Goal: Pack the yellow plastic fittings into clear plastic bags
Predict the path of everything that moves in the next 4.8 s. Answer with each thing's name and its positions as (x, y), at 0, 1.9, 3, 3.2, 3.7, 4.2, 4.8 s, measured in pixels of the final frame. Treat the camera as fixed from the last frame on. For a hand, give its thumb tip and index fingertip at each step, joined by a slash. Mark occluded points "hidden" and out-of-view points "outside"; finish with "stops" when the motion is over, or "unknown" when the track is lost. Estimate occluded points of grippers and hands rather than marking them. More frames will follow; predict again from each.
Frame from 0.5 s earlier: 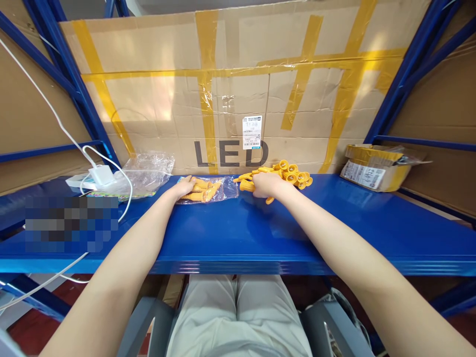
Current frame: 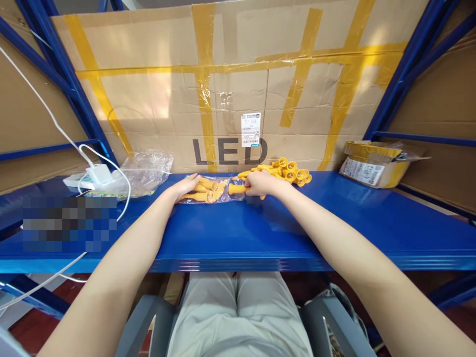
clear plastic bag: (211, 189) (215, 191) (207, 191) (209, 192) (209, 198) (216, 200) (218, 203)
left hand: (201, 175)/(201, 174) (210, 167)/(219, 179) (196, 185)/(201, 181) (197, 180)/(198, 183) (199, 178)/(196, 186) (212, 182)/(206, 187) (207, 184)/(204, 183)

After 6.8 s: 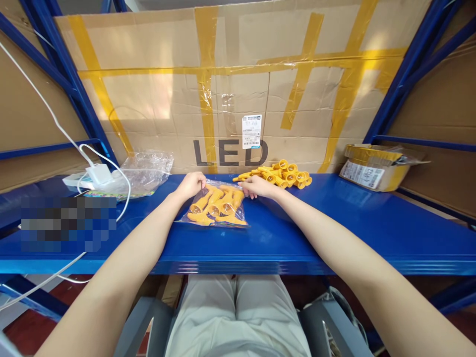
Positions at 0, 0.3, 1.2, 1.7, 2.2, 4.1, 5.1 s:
clear plastic bag: (215, 204) (217, 205) (257, 148) (345, 168) (330, 174) (331, 179) (331, 179)
clear plastic bag: hidden hidden hidden hidden hidden (149, 169) (214, 164)
left hand: (199, 186)/(202, 189) (203, 181)/(207, 185) (186, 171)/(191, 169) (198, 177)/(203, 175) (200, 178)/(205, 175) (168, 184)/(164, 178) (203, 188)/(221, 181)
right hand: (238, 185)/(247, 194) (233, 190)/(240, 188) (274, 143)/(273, 145) (356, 176)/(354, 177) (318, 174)/(354, 168) (250, 179)/(251, 182) (250, 188)/(251, 186)

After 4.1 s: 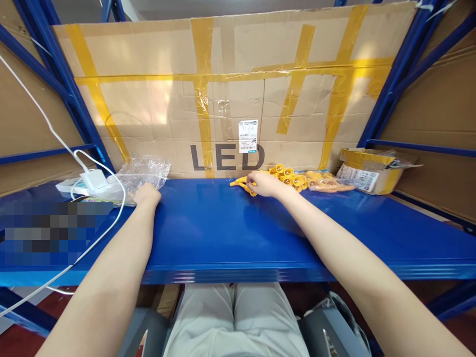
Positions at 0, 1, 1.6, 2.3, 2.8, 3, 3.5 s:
clear plastic bag: (145, 174) (210, 169) (203, 187) (200, 187) (196, 190) (190, 189) (190, 190)
yellow plastic fitting: hidden hidden (242, 179) (237, 173) (232, 198) (233, 194) (232, 190)
left hand: (164, 189)/(160, 183) (199, 193)/(218, 186) (202, 192)/(196, 190) (188, 196)/(189, 189) (193, 188)/(196, 186) (214, 192)/(210, 193) (217, 193)/(215, 194)
right hand: (247, 183)/(248, 186) (247, 192)/(248, 190) (248, 184)/(249, 183) (244, 178)/(243, 173) (245, 204)/(244, 204) (244, 200)/(246, 201) (238, 194)/(237, 193)

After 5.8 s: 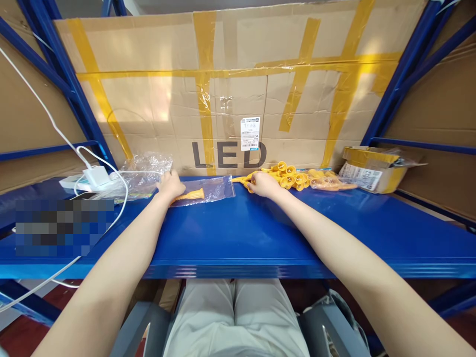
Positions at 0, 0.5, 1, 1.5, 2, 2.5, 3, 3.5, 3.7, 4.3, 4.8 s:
clear plastic bag: (201, 190) (203, 191) (202, 192) (206, 195) (212, 199) (215, 199) (215, 198) (214, 199) (214, 199) (216, 201) (218, 201)
yellow plastic fitting: (190, 195) (192, 196) (192, 196) (196, 198) (197, 204) (204, 206) stops
yellow plastic fitting: (246, 179) (249, 177) (240, 183) (228, 189) (220, 195) (219, 193) (213, 191) stops
left hand: (185, 184)/(178, 172) (192, 187)/(191, 179) (193, 190)/(194, 183) (200, 188)/(200, 182) (208, 188)/(206, 183) (206, 174)/(212, 179) (203, 170)/(210, 180) (201, 170)/(211, 180) (202, 170)/(212, 180) (205, 171)/(215, 181) (210, 174)/(219, 183)
right hand: (249, 183)/(251, 184) (246, 183)/(251, 184) (248, 185)/(245, 182) (234, 195)/(234, 187) (228, 202)/(226, 195) (227, 200)/(225, 190) (223, 201)/(223, 188) unknown

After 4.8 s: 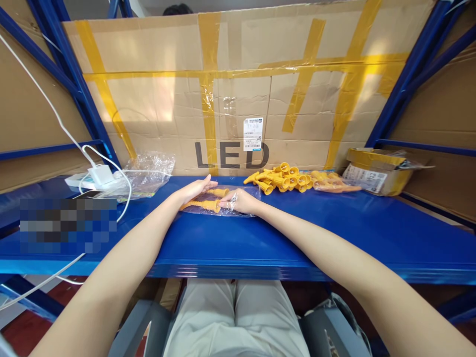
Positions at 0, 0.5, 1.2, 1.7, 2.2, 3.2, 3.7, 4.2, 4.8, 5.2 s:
clear plastic bag: (220, 201) (209, 192) (207, 191) (207, 191) (217, 196) (221, 196) (220, 194) stops
yellow plastic fitting: (204, 205) (195, 198) (193, 196) (193, 197) (204, 200) (209, 201) stops
yellow plastic fitting: (216, 192) (202, 187) (199, 186) (199, 186) (211, 189) (215, 190) (213, 189) hidden hidden hidden
yellow plastic fitting: hidden (255, 179) (245, 192) (245, 185) (240, 191) (231, 189) (224, 187) stops
left hand: (213, 174)/(221, 183) (202, 179)/(203, 182) (200, 178)/(199, 183) (199, 179)/(199, 183) (211, 182)/(210, 184) (211, 180)/(207, 182) (207, 175)/(205, 180) unknown
right hand: (217, 205)/(217, 206) (247, 174)/(245, 180) (253, 196)/(241, 195) (252, 189)/(247, 187) (249, 196)/(245, 192) (240, 190)/(237, 190) (241, 191)/(236, 190) (238, 197)/(227, 191) (267, 175)/(265, 172) (271, 174)/(271, 172)

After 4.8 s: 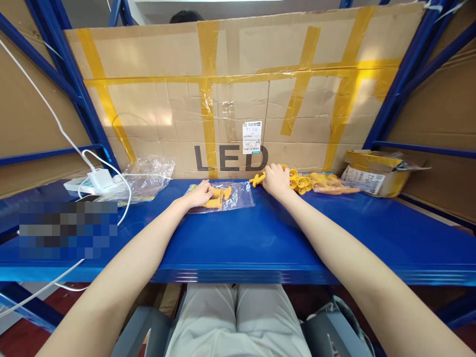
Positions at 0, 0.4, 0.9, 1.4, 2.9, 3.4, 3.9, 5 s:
yellow plastic fitting: (263, 178) (266, 176) (252, 198) (259, 194) (235, 198) (235, 200) (223, 193) (220, 193)
left hand: (212, 190)/(211, 194) (212, 192)/(208, 196) (214, 193)/(208, 196) (212, 195)/(206, 196) (220, 186)/(218, 180) unknown
right hand: (267, 177)/(264, 175) (271, 177)/(270, 174) (253, 198)/(243, 199) (265, 197)/(262, 195) (239, 203)/(245, 203) (247, 192)/(250, 195) (244, 197)/(244, 198) (237, 193)/(240, 189)

